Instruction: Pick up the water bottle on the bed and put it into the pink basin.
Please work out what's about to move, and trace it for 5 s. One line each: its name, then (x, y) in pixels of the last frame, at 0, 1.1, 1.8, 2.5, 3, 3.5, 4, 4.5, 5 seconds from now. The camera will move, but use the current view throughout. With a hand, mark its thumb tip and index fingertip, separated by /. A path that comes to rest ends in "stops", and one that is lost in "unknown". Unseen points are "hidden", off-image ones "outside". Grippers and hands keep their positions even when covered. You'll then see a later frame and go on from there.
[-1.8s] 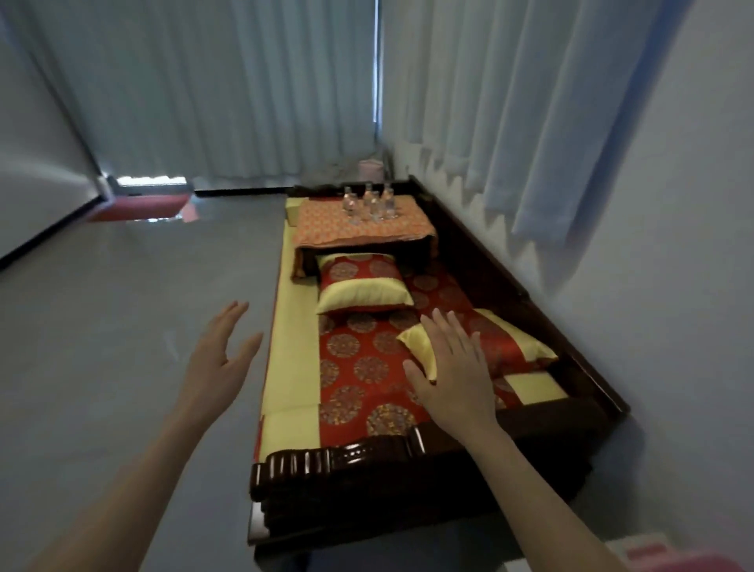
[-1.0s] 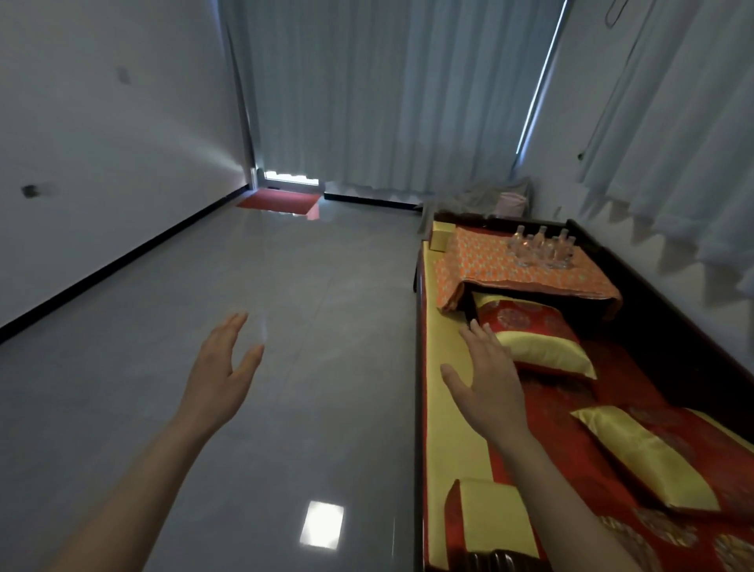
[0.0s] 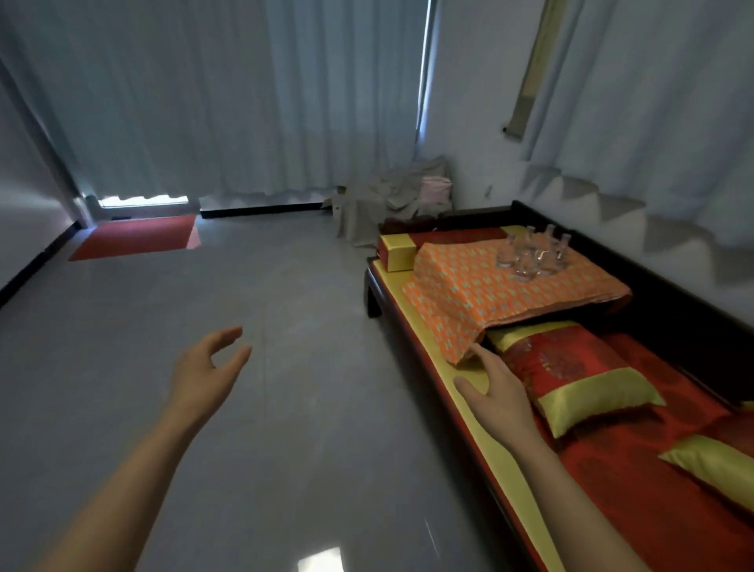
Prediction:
small clear water bottle with grey cap: (507, 252) (507, 252) (507, 252) (511, 254) (511, 253) (515, 233) (511, 222) (538, 261) (587, 366)
small clear water bottle with grey cap: (525, 263) (525, 263) (525, 263) (529, 264) (530, 260) (536, 253) (534, 245) (515, 291) (506, 436)
left hand: (249, 349)/(242, 331) (408, 184)/(411, 182) (486, 221)/(493, 216) (512, 246)/(519, 240) (513, 245)/(521, 240) (518, 225)/(526, 215) (515, 212)/(522, 206) (542, 248)/(558, 246) (595, 345)/(630, 355)
right hand: (456, 376)/(471, 343) (475, 222)/(486, 221) (523, 244)/(541, 247) (525, 253)/(541, 251) (529, 251)/(539, 244) (537, 241)/(546, 239) (538, 232)/(550, 226) (522, 270)/(536, 273) (520, 408)/(539, 426)

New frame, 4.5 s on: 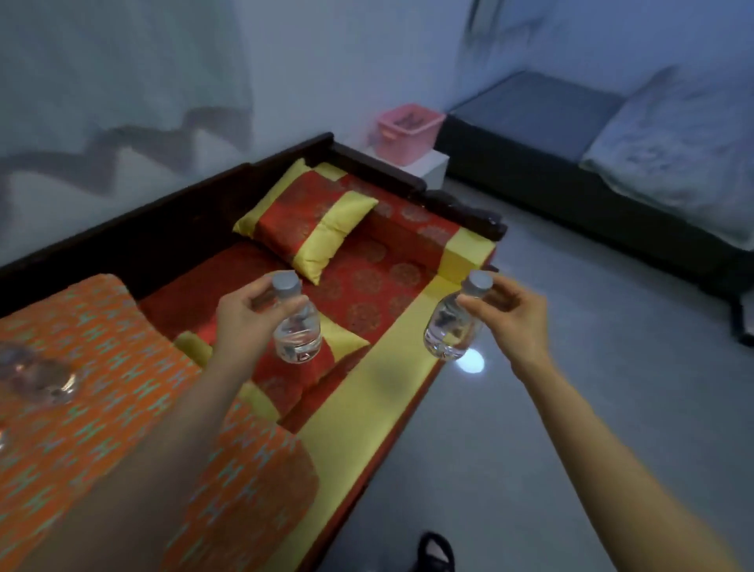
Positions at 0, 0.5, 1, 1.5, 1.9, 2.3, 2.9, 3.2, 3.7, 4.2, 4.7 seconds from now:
small clear water bottle with grey cap: (295, 321) (518, 247) (573, 202) (586, 145) (573, 116) (538, 96) (484, 70) (456, 71) (415, 93) (402, 117) (402, 130)
small clear water bottle with grey cap: (456, 318) (661, 276) (677, 231) (676, 157) (645, 118) (594, 95) (518, 66) (485, 65) (433, 88) (411, 118) (409, 128)
left hand: (305, 303)/(294, 278) (535, 227)/(517, 211) (586, 188)/(579, 175) (600, 126)/(582, 121) (578, 107)/(573, 98) (542, 87)/(538, 79) (490, 57)/(473, 59) (458, 63)/(447, 61) (415, 91)/(411, 83) (407, 116)/(402, 111) (407, 129)/(402, 125)
right hand: (459, 299)/(468, 276) (676, 256)/(690, 239) (686, 214)/(704, 202) (682, 142)/(693, 130) (649, 106)/(654, 96) (598, 84)/(600, 76) (520, 56)/(517, 51) (484, 58)/(484, 51) (433, 85)/(432, 77) (411, 117)/(409, 113) (410, 128)/(408, 125)

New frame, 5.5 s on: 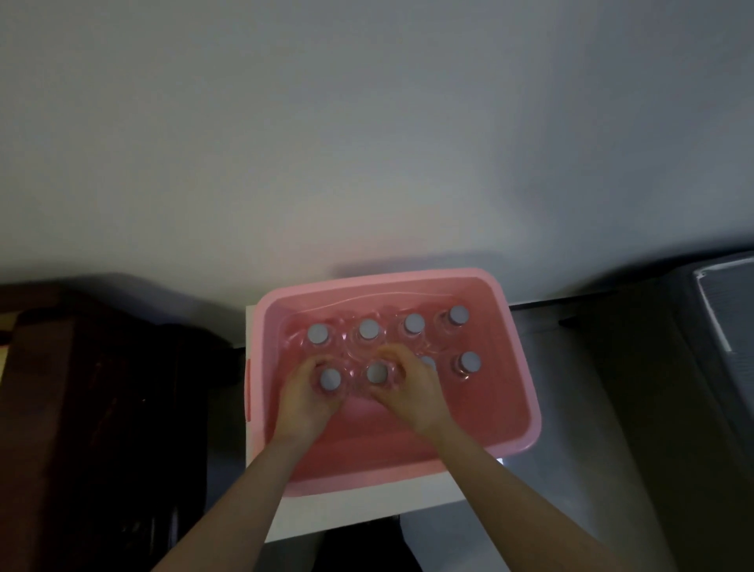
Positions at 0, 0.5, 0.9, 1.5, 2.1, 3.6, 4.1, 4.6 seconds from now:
left hand: (347, 391)/(337, 363) (247, 310)/(236, 261) unknown
right hand: (370, 390)/(377, 358) (458, 305)/(473, 238) unknown

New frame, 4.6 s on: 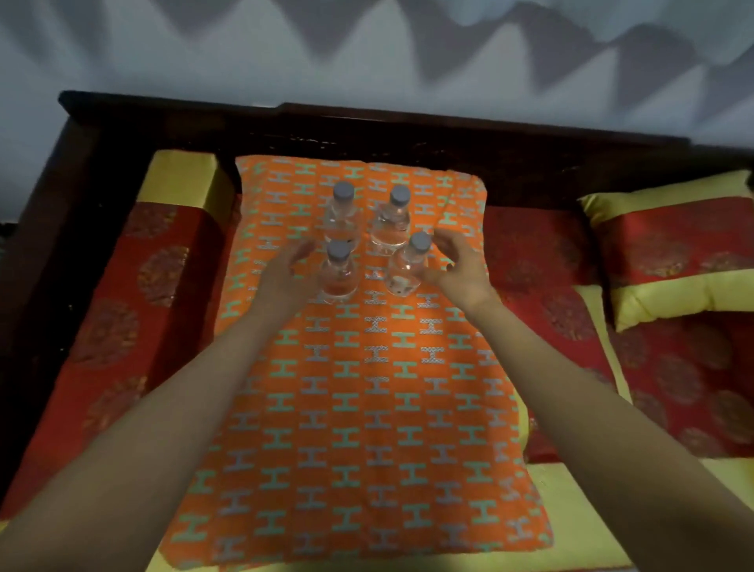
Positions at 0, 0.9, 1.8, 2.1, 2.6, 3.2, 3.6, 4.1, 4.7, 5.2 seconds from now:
small clear water bottle with grey cap: (338, 270) (331, 272) (353, 284) (474, 354) outside outside outside outside outside outside
small clear water bottle with grey cap: (408, 265) (415, 270) (533, 302) (718, 445) outside outside outside outside outside outside
left hand: (333, 271)/(316, 241) (338, 262)/(333, 241) (371, 268)/(366, 234) (511, 347)/(511, 312) outside outside outside outside outside outside
right hand: (412, 269)/(433, 231) (416, 264)/(420, 243) (560, 276)/(580, 245) outside outside outside outside outside outside outside

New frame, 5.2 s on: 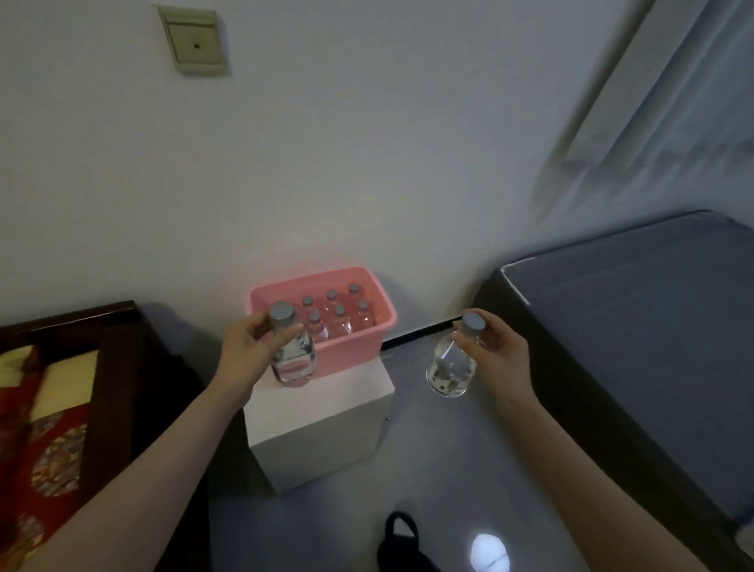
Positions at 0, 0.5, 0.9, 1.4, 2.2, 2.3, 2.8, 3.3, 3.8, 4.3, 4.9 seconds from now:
small clear water bottle with grey cap: (290, 347) (281, 284) (286, 294) (300, 299) (338, 330) (339, 332) (336, 334) (336, 334) (340, 332) stops
small clear water bottle with grey cap: (455, 357) (372, 267) (356, 283) (359, 297) (361, 309) (363, 311) (365, 316) (359, 324) (360, 330) (370, 324) (370, 324)
left hand: (301, 328)/(294, 310) (284, 274)/(278, 263) (292, 290)/(283, 282) (302, 297)/(297, 287) (342, 337)/(341, 329) (341, 341)/(340, 331) (341, 340)/(340, 332) (339, 342)/(340, 331) (341, 340)/(343, 327) (330, 294)/(328, 286) (87, 207)/(64, 185)
right hand: (454, 339)/(462, 315) (370, 260)/(372, 246) (354, 278)/(355, 267) (358, 296)/(359, 284) (361, 309)/(359, 301) (364, 311)/(360, 302) (369, 317)/(368, 309) (363, 324)/(360, 319) (358, 325)/(355, 321) (349, 276)/(354, 275) (272, 162)/(262, 142)

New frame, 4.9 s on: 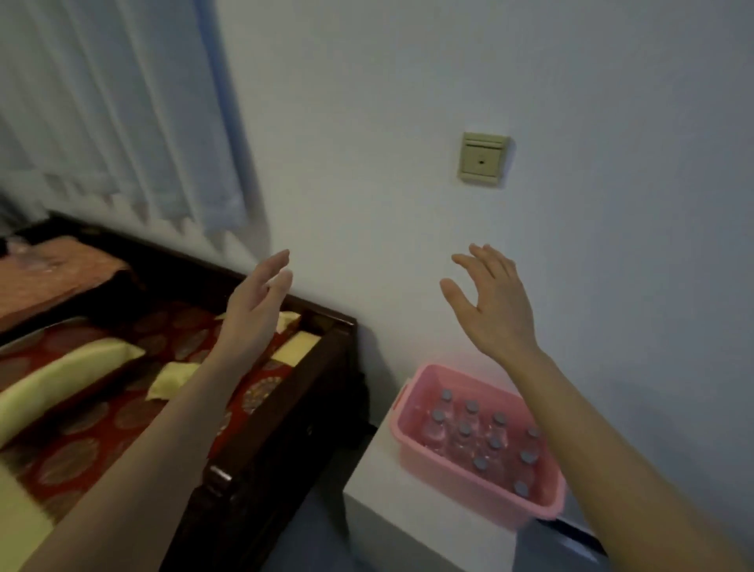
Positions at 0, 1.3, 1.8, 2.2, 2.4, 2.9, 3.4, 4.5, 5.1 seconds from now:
small clear water bottle with grey cap: hidden (10, 253) (10, 253) (10, 253) (10, 253) (10, 253) (10, 253) (2, 253) outside
small clear water bottle with grey cap: hidden (16, 258) (16, 258) (16, 258) (16, 258) (16, 258) (16, 258) (12, 258) outside
left hand: (287, 271)/(291, 251) outside outside outside outside outside outside outside/(2, 240) outside
right hand: (446, 281)/(454, 258) outside outside outside outside outside outside outside/(9, 245) outside

